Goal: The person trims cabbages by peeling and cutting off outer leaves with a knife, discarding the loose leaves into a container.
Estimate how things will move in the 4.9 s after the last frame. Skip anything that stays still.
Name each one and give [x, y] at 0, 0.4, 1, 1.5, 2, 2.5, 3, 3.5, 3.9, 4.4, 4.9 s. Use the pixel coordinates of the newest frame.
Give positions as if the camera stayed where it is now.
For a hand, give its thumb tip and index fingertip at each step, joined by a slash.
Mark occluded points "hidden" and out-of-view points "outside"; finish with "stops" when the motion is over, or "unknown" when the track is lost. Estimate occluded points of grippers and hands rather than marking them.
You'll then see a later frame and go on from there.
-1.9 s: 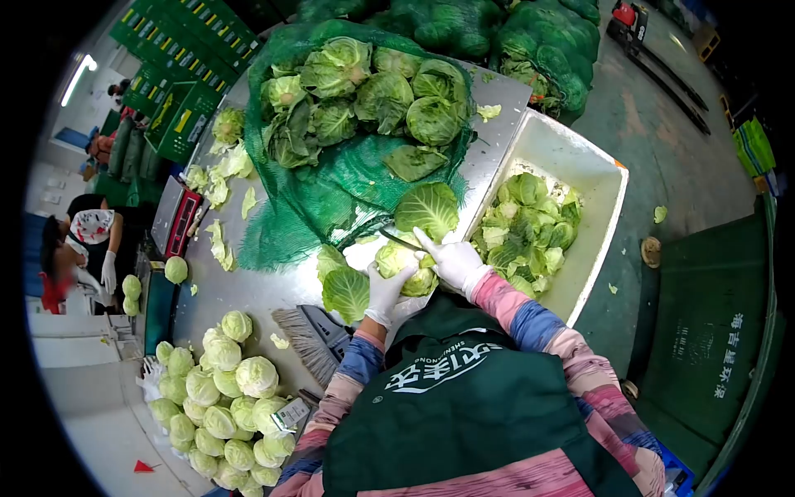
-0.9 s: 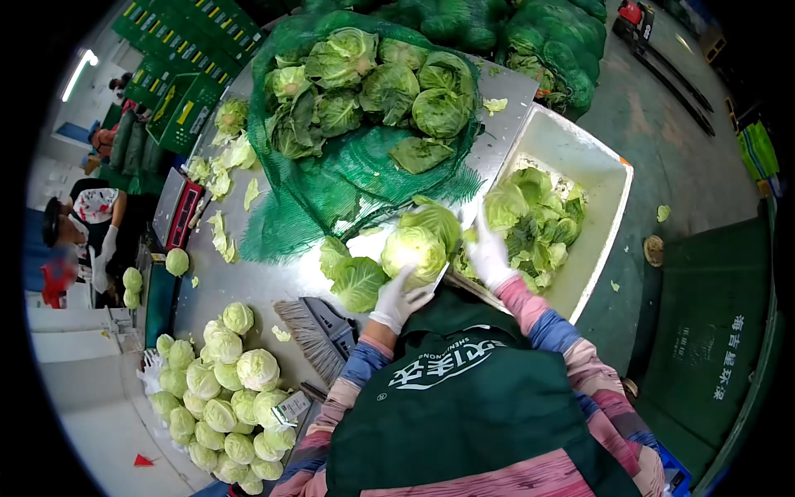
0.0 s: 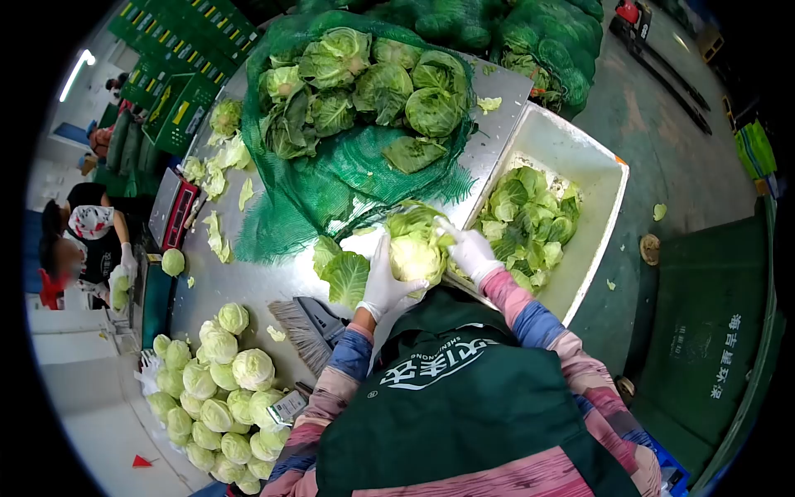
small knife: hidden hidden [401, 227] [397, 231] [402, 225] [394, 229] [386, 234] hidden hidden hidden hidden
pale green cabbage: [416, 256] [401, 247] [403, 224] [382, 219] [390, 213] [402, 203] [380, 216] [378, 224] [381, 237] [385, 244] [414, 232]
left hand: [418, 281]/[384, 233] [407, 262]/[366, 239] [421, 266]/[385, 224] [416, 267]/[377, 230] [416, 258]/[378, 225] [424, 256]/[381, 227] [418, 262]/[366, 231] [415, 276]/[367, 237] [393, 255]/[362, 240] [351, 254]/[387, 239] [352, 245]/[390, 227]
right hand: [449, 246]/[438, 220] [440, 243]/[447, 211] [432, 252]/[424, 215] [426, 262]/[423, 220] [423, 257]/[430, 218] [440, 221]/[442, 197] [422, 250]/[406, 209] [429, 221]/[422, 199] [408, 250]/[407, 214] [524, 204]/[552, 182] [485, 226]/[489, 226]

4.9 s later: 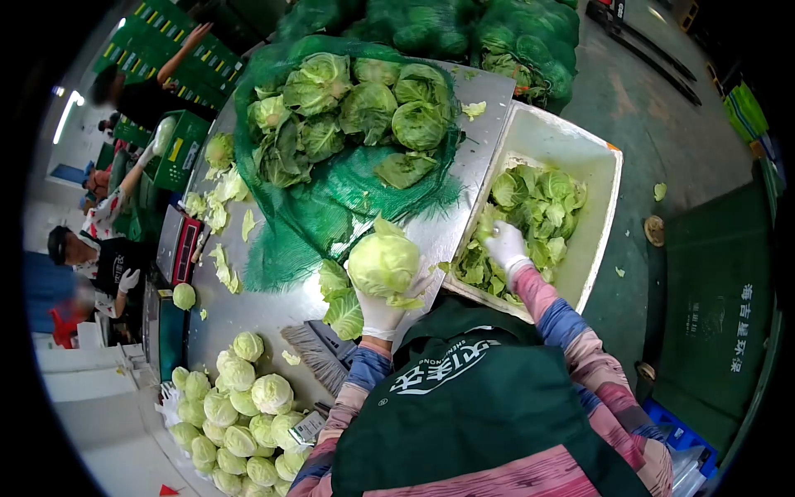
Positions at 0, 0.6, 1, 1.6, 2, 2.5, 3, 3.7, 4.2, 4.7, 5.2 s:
small knife: hidden [392, 260] [426, 232] hidden hidden hidden hidden hidden [447, 264] hidden hidden
pale green cabbage: [383, 263] [401, 267] [384, 261] [272, 307] [211, 306] stops
green cabbage: [419, 125] [419, 125] [419, 125] [419, 125] [419, 125] [420, 136] [427, 201] [419, 254] [417, 261] [418, 269] [411, 269]
left hand: [353, 267]/[388, 245] [373, 269]/[402, 257] [367, 267]/[399, 252] [270, 308]/[272, 292] [368, 145]/[371, 142] [437, 136]/[411, 111] [428, 221]/[402, 195] [431, 275]/[398, 239] [431, 274]/[389, 247] [429, 283]/[391, 251] [405, 273]/[391, 269]
right hand: [482, 233]/[487, 232] [423, 280]/[409, 262] [439, 247]/[437, 228] [534, 252]/[538, 234] [491, 264]/[492, 244] [514, 260]/[512, 244] [442, 220]/[462, 176] [497, 227]/[505, 215] [450, 276]/[452, 267] [450, 266]/[455, 258] [464, 248]/[467, 234]

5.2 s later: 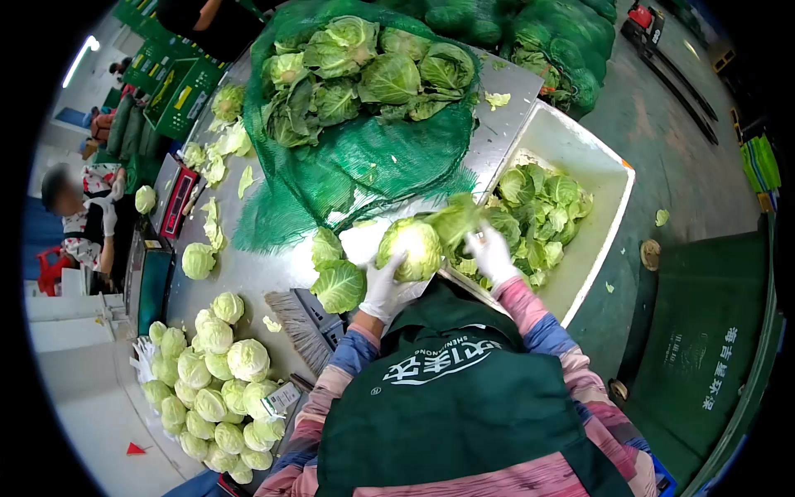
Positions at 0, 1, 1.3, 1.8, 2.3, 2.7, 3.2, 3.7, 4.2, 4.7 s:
green cabbage: [410, 250] [405, 251] [419, 249] [423, 246] [434, 245] [419, 243] [431, 239] [434, 245] [434, 235] [426, 246]
left hand: [404, 253]/[389, 246] [403, 265]/[387, 241] [431, 258]/[400, 234] [416, 251]/[398, 238] [438, 248]/[413, 229] [401, 245]/[398, 241] [451, 245]/[412, 221] [440, 256]/[412, 225] [444, 245]/[420, 219] [428, 263]/[400, 234]
right hand: [467, 237]/[472, 224] [489, 231]/[499, 226] [435, 241]/[447, 231] [463, 236]/[474, 215] [448, 224]/[454, 209] [465, 216]/[471, 214] [452, 227]/[455, 203] [462, 212]/[474, 213] [445, 230]/[442, 201] [472, 203]/[475, 197]

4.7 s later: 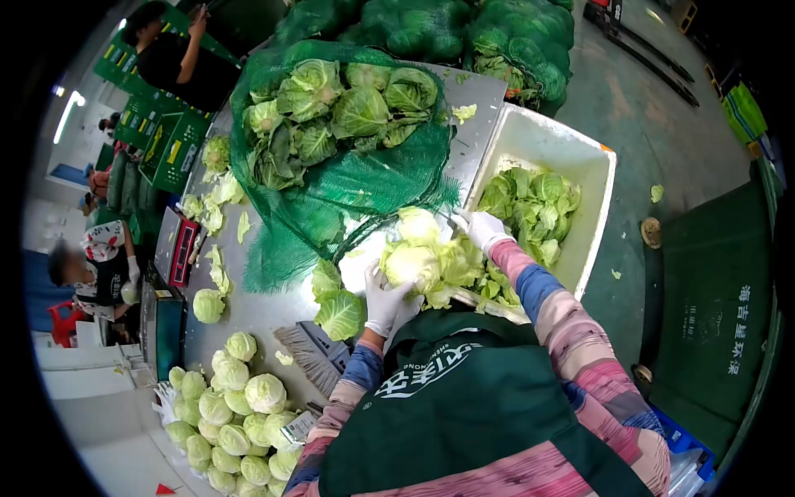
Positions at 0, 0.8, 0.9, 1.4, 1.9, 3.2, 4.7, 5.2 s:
small knife: hidden hidden hidden [437, 224] [387, 238] [424, 233] [485, 228] [432, 245]
green cabbage: [412, 266] [422, 258] [425, 265] [414, 270] [394, 267] [409, 260] [373, 264] [177, 334]
left hand: [416, 281]/[387, 257] [432, 269]/[401, 247] [433, 275]/[401, 252] [411, 284]/[388, 260] [397, 270]/[373, 258] [407, 275]/[403, 281] [353, 280]/[360, 268] [277, 256]/[296, 252]
right hand: [451, 217]/[455, 212] [445, 236]/[446, 232] [469, 219]/[467, 225] [428, 245]/[441, 239] [402, 264]/[409, 252] [417, 252]/[431, 247] [483, 241]/[491, 235] [444, 261]/[452, 255]

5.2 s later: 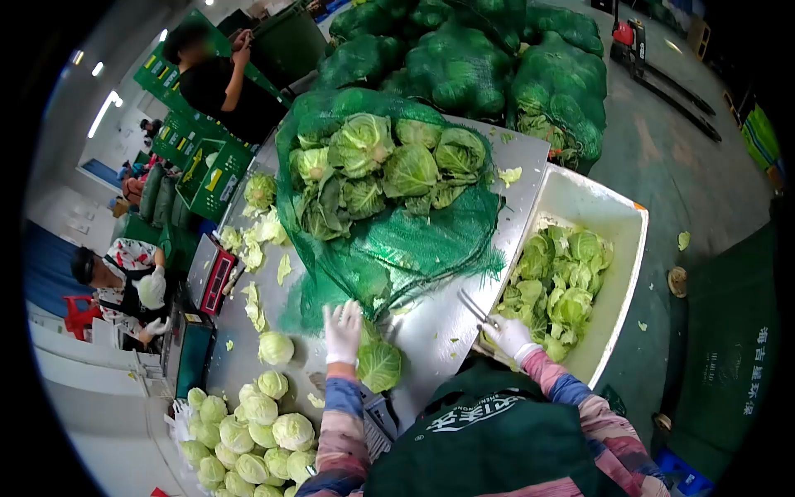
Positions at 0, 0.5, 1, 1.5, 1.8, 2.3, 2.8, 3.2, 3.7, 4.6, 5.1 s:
small knife: [476, 309] [535, 305] [490, 260] [490, 278] [490, 289] [490, 307] [478, 283] [446, 324] [443, 316] [448, 303] [451, 297]
large leafy cabbage: [360, 144] [364, 145] [387, 210] [457, 302] [450, 306] [460, 304] [464, 296] [429, 333] [440, 329] [452, 319] [451, 312]
left hand: [323, 308]/[340, 305] [376, 130]/[334, 129] [377, 204]/[359, 201] [457, 337]/[447, 297] [457, 332]/[422, 291] [472, 319]/[435, 286] [478, 322]/[443, 282] [428, 335]/[410, 325] [439, 331]/[419, 314] [452, 323]/[426, 303] [455, 310]/[434, 294]
right hand: [487, 325]/[493, 319] [526, 304]/[526, 308] [477, 272]/[481, 259] [457, 299]/[469, 281] [533, 310]/[539, 295] [490, 321]/[494, 314] [495, 303]/[496, 295] [463, 336]/[458, 304] [464, 331]/[462, 303] [475, 314]/[474, 291] [463, 313]/[474, 287]

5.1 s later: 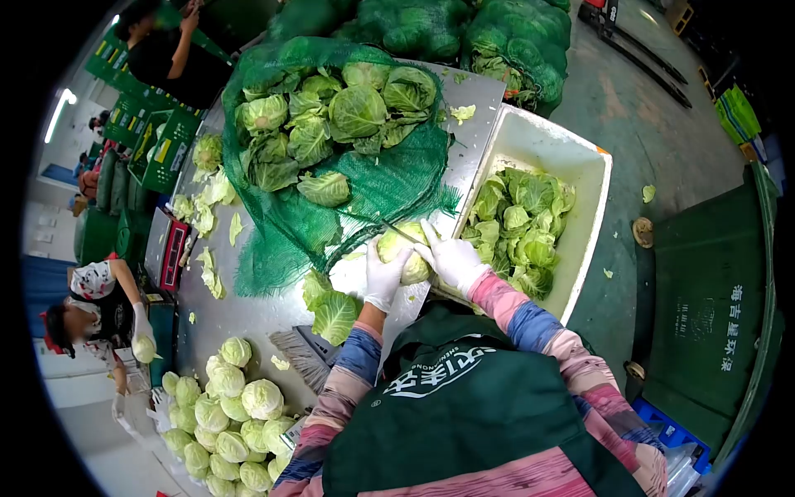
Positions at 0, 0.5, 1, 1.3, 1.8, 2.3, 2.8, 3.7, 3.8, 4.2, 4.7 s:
small knife: [402, 234] [475, 213] [429, 218] [397, 222] [400, 224] [403, 226] [407, 228] hidden hidden hidden [448, 217]
large leafy cabbage: [405, 252] [404, 257] [402, 253] [404, 258] [407, 254] [419, 256] [417, 252] [392, 252] [390, 254] [391, 265] [387, 262]
left hand: [409, 248]/[386, 234] [402, 260]/[373, 247] [401, 256]/[379, 241] [402, 266]/[379, 248] [402, 256]/[383, 238] [418, 261]/[395, 237] [414, 243]/[396, 226] [392, 257]/[367, 246] [386, 257]/[368, 246] [361, 263]/[383, 261] [359, 260]/[387, 258]
right hand: [417, 249]/[427, 222] [476, 225]/[483, 213] [404, 242]/[421, 222] [411, 229]/[427, 221] [432, 237]/[440, 207] [437, 206]/[440, 210] [428, 239]/[422, 212] [410, 272]/[425, 216] [417, 265]/[427, 212] [427, 254]/[445, 201] [451, 249]/[460, 223]

